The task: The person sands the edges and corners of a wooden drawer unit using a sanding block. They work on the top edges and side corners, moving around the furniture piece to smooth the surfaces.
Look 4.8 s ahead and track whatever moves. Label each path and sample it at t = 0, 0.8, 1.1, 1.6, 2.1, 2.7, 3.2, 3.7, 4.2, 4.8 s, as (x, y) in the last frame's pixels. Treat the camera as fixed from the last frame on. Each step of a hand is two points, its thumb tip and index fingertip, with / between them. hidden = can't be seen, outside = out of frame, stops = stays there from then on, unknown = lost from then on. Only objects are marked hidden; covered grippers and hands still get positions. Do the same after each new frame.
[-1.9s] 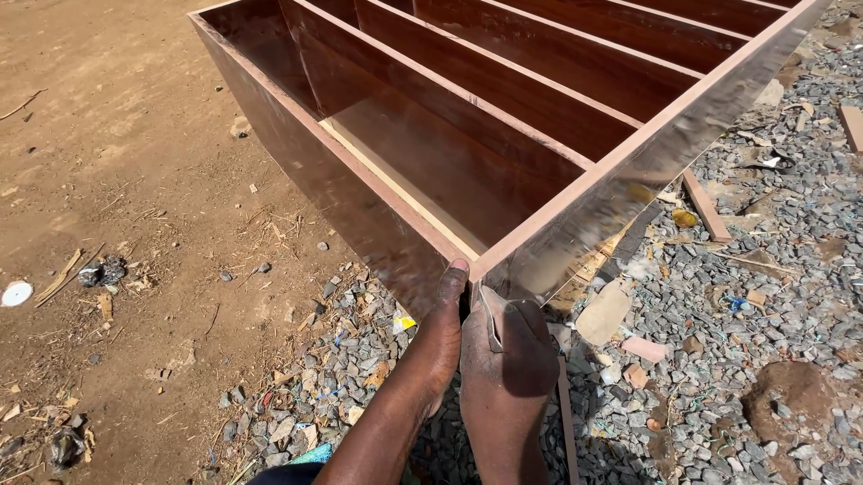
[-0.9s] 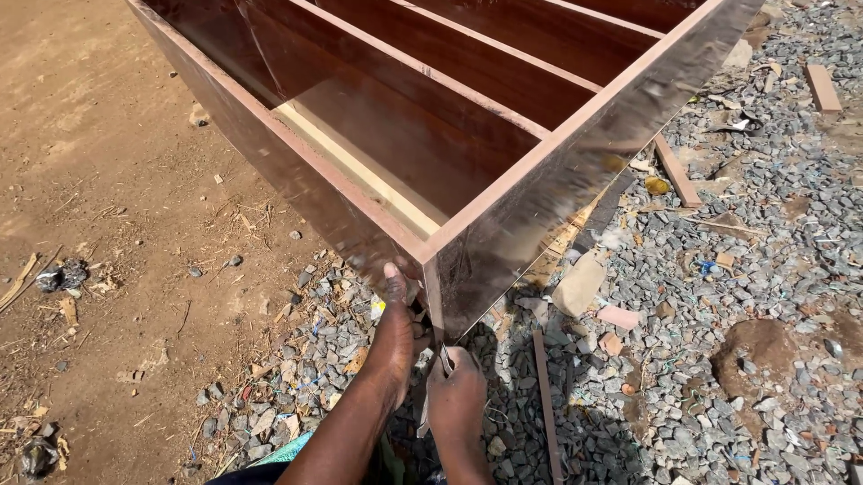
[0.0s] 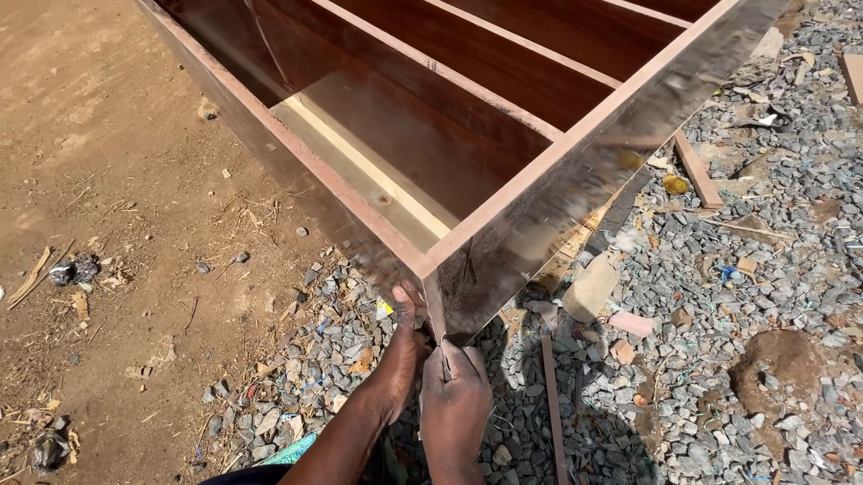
gray sandpaper-wrapped sanding block: (445, 364) (444, 363) (449, 367) (446, 366) (451, 371) (445, 395) (446, 385) stops
left hand: (392, 289)/(468, 299) (395, 292)/(473, 313) (395, 295)/(455, 293) (393, 293)/(466, 297) (396, 297)/(468, 289) (397, 306)/(446, 316) (415, 326)/(454, 352) (414, 324)/(462, 349) (412, 320)/(457, 326) (411, 324)/(458, 323)
right hand: (436, 354)/(444, 342) (439, 352)/(438, 342) (444, 357)/(441, 347) (440, 355)/(439, 347) (443, 360)/(442, 349) (443, 374)/(457, 364) (444, 368)/(450, 361) (444, 363)/(449, 355) (446, 372)/(448, 361) (450, 374)/(443, 372)

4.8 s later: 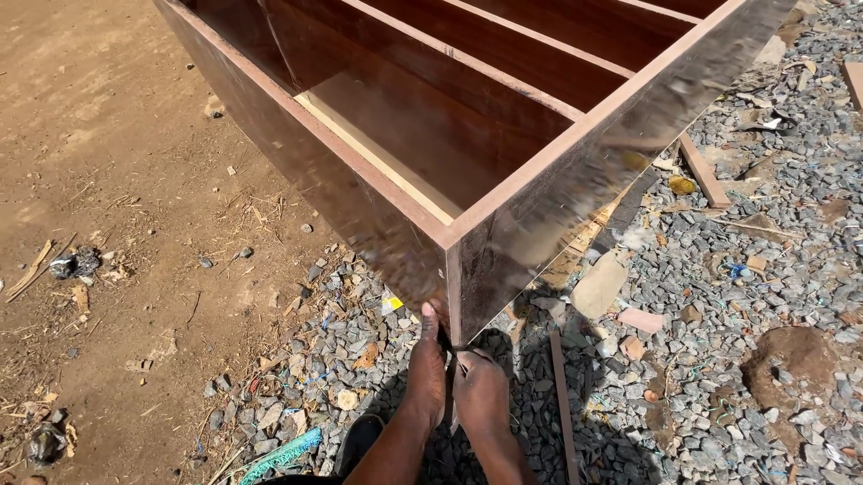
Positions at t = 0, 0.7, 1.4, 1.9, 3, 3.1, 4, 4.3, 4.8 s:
gray sandpaper-wrapped sanding block: (460, 370) (482, 338) (480, 302) (468, 307) (460, 358) (470, 355) (452, 371) (450, 377) (448, 381)
left hand: (424, 307)/(471, 308) (447, 334)/(459, 338) (459, 296)/(443, 310) (449, 302)/(439, 309) (399, 286)/(409, 284) (400, 287)/(412, 283) (362, 246)/(405, 275) (373, 245)/(420, 268) (375, 253)/(429, 276)
right hand: (461, 363)/(453, 361) (464, 337)/(502, 318) (476, 308)/(498, 291) (457, 307)/(482, 295) (461, 357)/(491, 326) (474, 360)/(509, 325) (446, 372)/(447, 383) (457, 355)/(459, 354) (455, 358)/(468, 348)

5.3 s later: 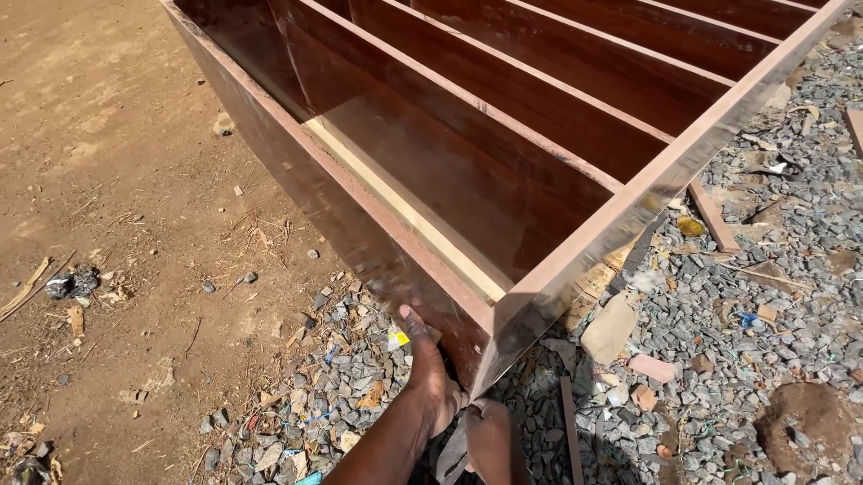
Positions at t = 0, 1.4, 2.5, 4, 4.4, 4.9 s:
gray sandpaper-wrapped sanding block: (458, 438) (466, 431) (480, 409) (508, 387) (430, 312) (399, 226)
left hand: (399, 313)/(454, 333) (407, 314)/(451, 341) (404, 303)/(473, 318) (401, 280)/(402, 305) (359, 222)/(352, 194) (317, 197)/(366, 210)
right hand: (466, 415)/(470, 404) (470, 403)/(482, 388) (482, 393)/(488, 375) (500, 368)/(535, 360) (419, 267)/(439, 272) (384, 214)/(401, 226)

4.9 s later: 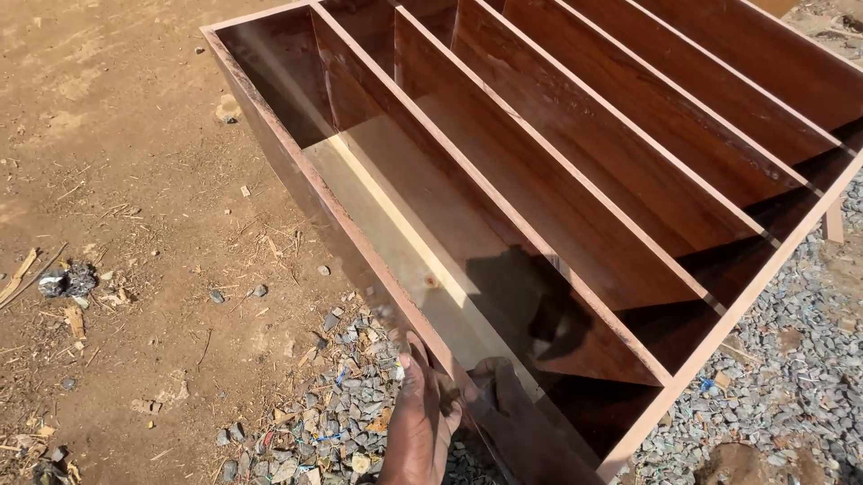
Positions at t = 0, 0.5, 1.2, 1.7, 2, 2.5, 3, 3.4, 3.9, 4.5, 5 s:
gray sandpaper-wrapped sanding block: (479, 393) (487, 440) (429, 341) (469, 398) (443, 337) (497, 436) (466, 385) (439, 356) outside outside (506, 420)
left hand: (405, 360)/(446, 369) (368, 385)/(417, 353) outside/(475, 449) (399, 478)/(466, 410) (394, 479)/(467, 429) (380, 470)/(471, 406) (401, 473)/(481, 397) outside/(481, 452) outside outside (480, 420)/(495, 438)
right hand: (469, 387)/(475, 384) (455, 437)/(474, 423) (401, 364)/(435, 318) (457, 365)/(476, 370) (432, 307)/(459, 308) (488, 408)/(501, 406) (451, 360)/(474, 356) (427, 341)/(454, 330) outside outside (489, 404)/(502, 402)

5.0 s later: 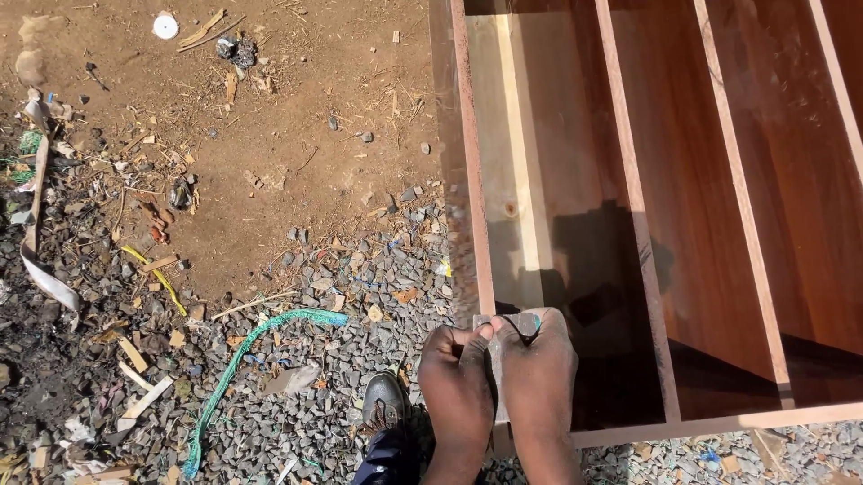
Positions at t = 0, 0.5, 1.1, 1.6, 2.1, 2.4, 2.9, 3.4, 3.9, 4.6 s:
gray sandpaper-wrapped sanding block: (504, 339) (498, 306) (484, 263) (491, 153) (476, 189) (472, 174) (478, 143) (469, 106) (464, 99) (475, 231)
left hand: (483, 326)/(486, 346) (478, 246)/(481, 262) (401, 233)/(462, 252) (390, 148)/(456, 177) (386, 154)/(472, 174) (385, 158)/(459, 186) (380, 171)/(454, 199) (373, 196)/(455, 209) (373, 210)/(453, 218) (391, 259)/(439, 256)
right hand: (498, 320)/(510, 326) (497, 237)/(506, 251) (499, 201)/(484, 227) (488, 105)/(517, 131) (474, 146)/(480, 175) (479, 119)/(499, 139) (487, 108)/(491, 136) (471, 43)/(475, 84) (438, 71)/(491, 51) (445, 224)/(484, 194)

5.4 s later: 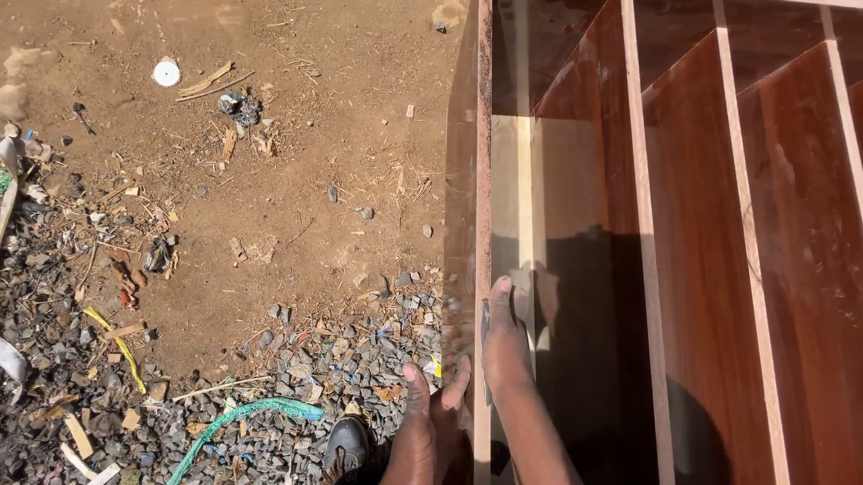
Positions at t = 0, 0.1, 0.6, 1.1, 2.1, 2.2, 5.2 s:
gray sandpaper-wrapped sanding block: (492, 337) (498, 303) (475, 235) (477, 175) (510, 181) (502, 180) (475, 255)
left hand: (405, 368)/(480, 362) (399, 360)/(481, 358) (380, 266)/(459, 270) (375, 246)/(452, 273) (402, 208)/(472, 224) (395, 201)/(471, 222) (478, 270)/(466, 272)
right hand: (506, 280)/(505, 280) (517, 253)/(503, 267) (499, 164)/(512, 195) (464, 130)/(522, 141) (529, 153)/(531, 183) (517, 155)/(531, 174) (459, 246)/(479, 232)

